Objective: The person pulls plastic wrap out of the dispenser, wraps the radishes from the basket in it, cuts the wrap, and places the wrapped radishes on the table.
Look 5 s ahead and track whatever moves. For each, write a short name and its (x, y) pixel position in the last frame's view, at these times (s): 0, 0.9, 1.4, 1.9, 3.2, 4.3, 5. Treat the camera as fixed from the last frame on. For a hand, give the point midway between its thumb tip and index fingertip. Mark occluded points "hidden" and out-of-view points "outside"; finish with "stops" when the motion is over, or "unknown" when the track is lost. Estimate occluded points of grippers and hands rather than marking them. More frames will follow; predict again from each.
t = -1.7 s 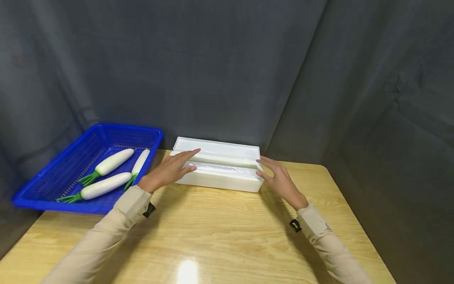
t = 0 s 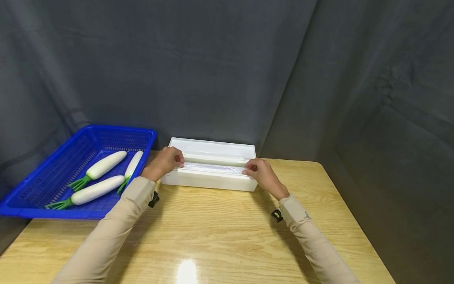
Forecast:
right hand: (246, 172) (248, 171) (248, 171) (249, 169) (254, 173) (256, 173) (258, 175)

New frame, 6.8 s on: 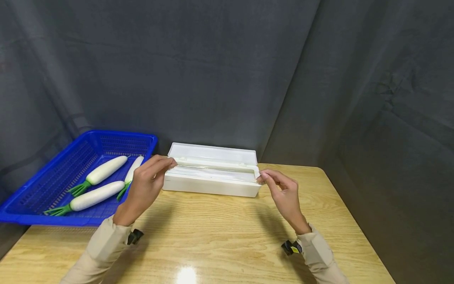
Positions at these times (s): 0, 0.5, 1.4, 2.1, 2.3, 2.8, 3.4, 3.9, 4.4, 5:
right hand: (266, 177) (267, 175) (270, 175) (272, 174) (272, 174) (274, 174) stops

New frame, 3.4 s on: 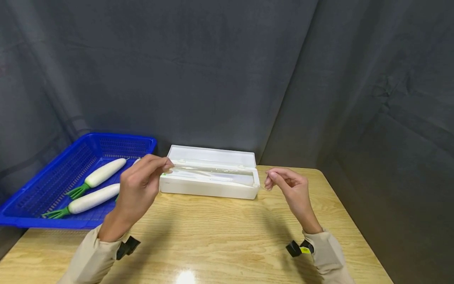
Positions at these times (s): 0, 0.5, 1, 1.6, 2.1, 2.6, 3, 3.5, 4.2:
clear plastic wrap: (217, 173) (217, 173) (218, 173) (218, 173) (216, 175) (216, 177) (214, 185) (214, 212) (211, 222)
left hand: (171, 164) (170, 165) (171, 165) (170, 165) (169, 166) (167, 170) (168, 178) (178, 218) (176, 249)
right hand: (272, 176) (273, 175) (274, 175) (274, 176) (273, 179) (275, 180) (269, 193) (265, 221) (256, 251)

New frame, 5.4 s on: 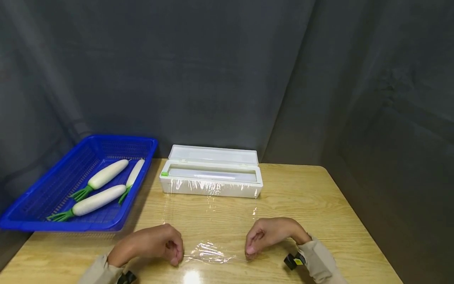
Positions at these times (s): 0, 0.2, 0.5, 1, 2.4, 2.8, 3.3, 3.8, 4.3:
left hand: (179, 267) (179, 270) (187, 256) (190, 231) (183, 212) (180, 204) (175, 198) (173, 191) (171, 189)
right hand: (252, 257) (251, 254) (247, 247) (240, 231) (222, 205) (220, 201) (218, 194) (214, 193) (216, 189)

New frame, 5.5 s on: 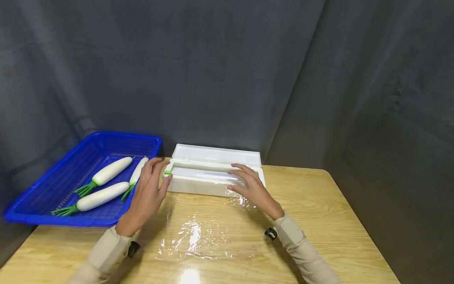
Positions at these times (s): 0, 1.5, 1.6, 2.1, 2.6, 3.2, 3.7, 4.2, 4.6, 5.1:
white radish with green leaves: (100, 197) (100, 197) (100, 197) (100, 197) (100, 197) (100, 197) (102, 197) (104, 198) (104, 197) (108, 187)
left hand: (169, 170) (132, 170) (129, 170) (113, 174) (106, 174) (105, 189) unknown
right hand: (229, 181) (242, 180) (243, 180) (248, 177) stops

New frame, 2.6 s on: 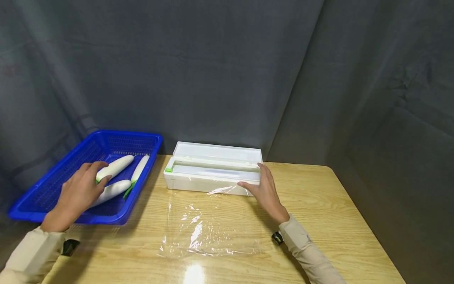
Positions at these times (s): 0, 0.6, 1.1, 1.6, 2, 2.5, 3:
white radish with green leaves: (104, 194) (104, 194) (104, 195) (105, 196) (106, 196) (109, 185) hidden
left hand: (107, 173) (107, 187) unknown

